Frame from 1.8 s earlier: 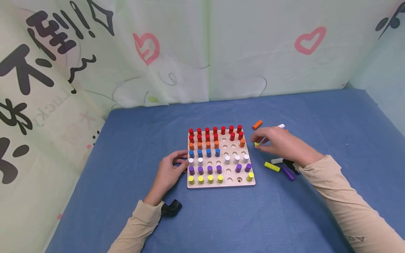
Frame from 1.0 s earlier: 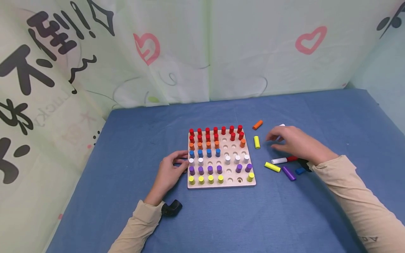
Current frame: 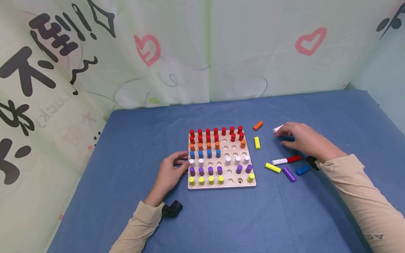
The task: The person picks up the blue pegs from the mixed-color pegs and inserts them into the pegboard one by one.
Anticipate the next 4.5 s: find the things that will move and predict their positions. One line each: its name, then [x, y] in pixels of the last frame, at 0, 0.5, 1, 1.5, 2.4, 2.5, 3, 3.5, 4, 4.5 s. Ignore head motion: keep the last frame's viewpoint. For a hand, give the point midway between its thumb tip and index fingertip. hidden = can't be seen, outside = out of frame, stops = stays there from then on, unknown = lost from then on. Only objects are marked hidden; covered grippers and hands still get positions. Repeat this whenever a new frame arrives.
blue peg: [287, 138] [287, 138] [287, 138] [287, 137] [277, 137] [276, 136] [269, 136] [262, 137] [255, 139] [250, 141]
right hand: [282, 141] [284, 140] [286, 139] [287, 140] [277, 139] [276, 139] [270, 139] [263, 139] [257, 142] [251, 144]

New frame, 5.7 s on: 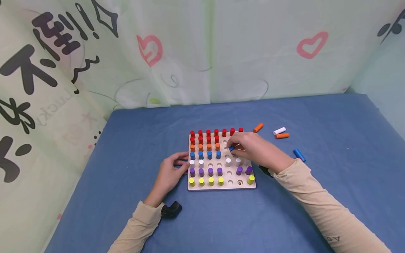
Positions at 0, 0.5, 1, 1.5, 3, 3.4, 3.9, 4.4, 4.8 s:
blue peg: [233, 148] [229, 149] [228, 150] [226, 152] stops
right hand: [235, 151] [232, 153] [230, 154] [229, 155] [246, 151] [252, 150] [264, 150] [273, 149] [281, 148]

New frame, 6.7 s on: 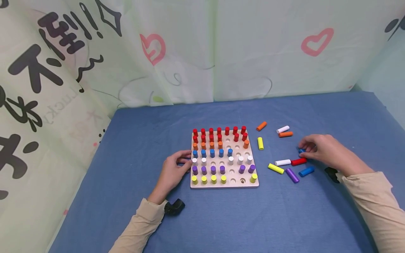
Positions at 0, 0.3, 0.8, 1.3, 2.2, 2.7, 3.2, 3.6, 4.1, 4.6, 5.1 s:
blue peg: [302, 151] [302, 151] [302, 149] [297, 146] [281, 146] [275, 146] [270, 145] [265, 144] [259, 143] [253, 144] [246, 145]
right hand: [302, 153] [303, 153] [302, 151] [296, 148] [283, 149] [276, 149] [271, 147] [267, 147] [260, 146] [254, 146] [248, 148]

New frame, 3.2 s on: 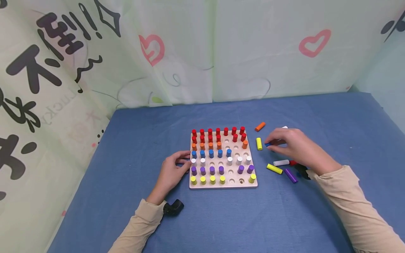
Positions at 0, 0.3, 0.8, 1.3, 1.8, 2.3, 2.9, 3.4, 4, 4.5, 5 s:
blue peg: [268, 145] [263, 144] [257, 143] [251, 144] [244, 145] [239, 148] [236, 149] [235, 150] [238, 152] stops
right hand: [270, 148] [265, 147] [258, 146] [252, 147] [247, 148] [241, 151] [238, 152] [238, 153] [242, 153] [249, 152] [263, 150]

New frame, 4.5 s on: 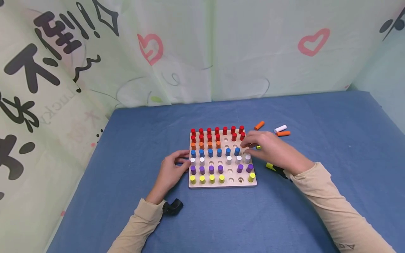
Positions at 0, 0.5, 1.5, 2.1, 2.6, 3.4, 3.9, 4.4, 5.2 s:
blue peg: [304, 170] [304, 170] [304, 170] [304, 170] [304, 170] [303, 171] [295, 166] [288, 160] [274, 154]
right hand: [248, 151] [262, 150] [281, 154] [289, 162] [297, 170] [300, 174] [296, 168] [287, 162] [276, 156]

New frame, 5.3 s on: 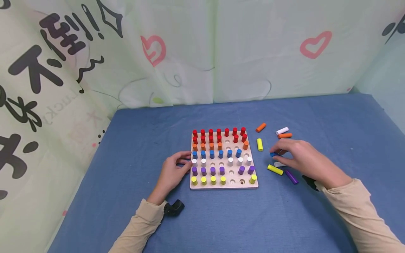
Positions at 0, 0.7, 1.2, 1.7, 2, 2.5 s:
blue peg: [275, 154] [264, 150] [258, 150] [252, 151] [248, 151] [246, 152]
right hand: [276, 157] [266, 153] [260, 152] [255, 152] [252, 153] [249, 154]

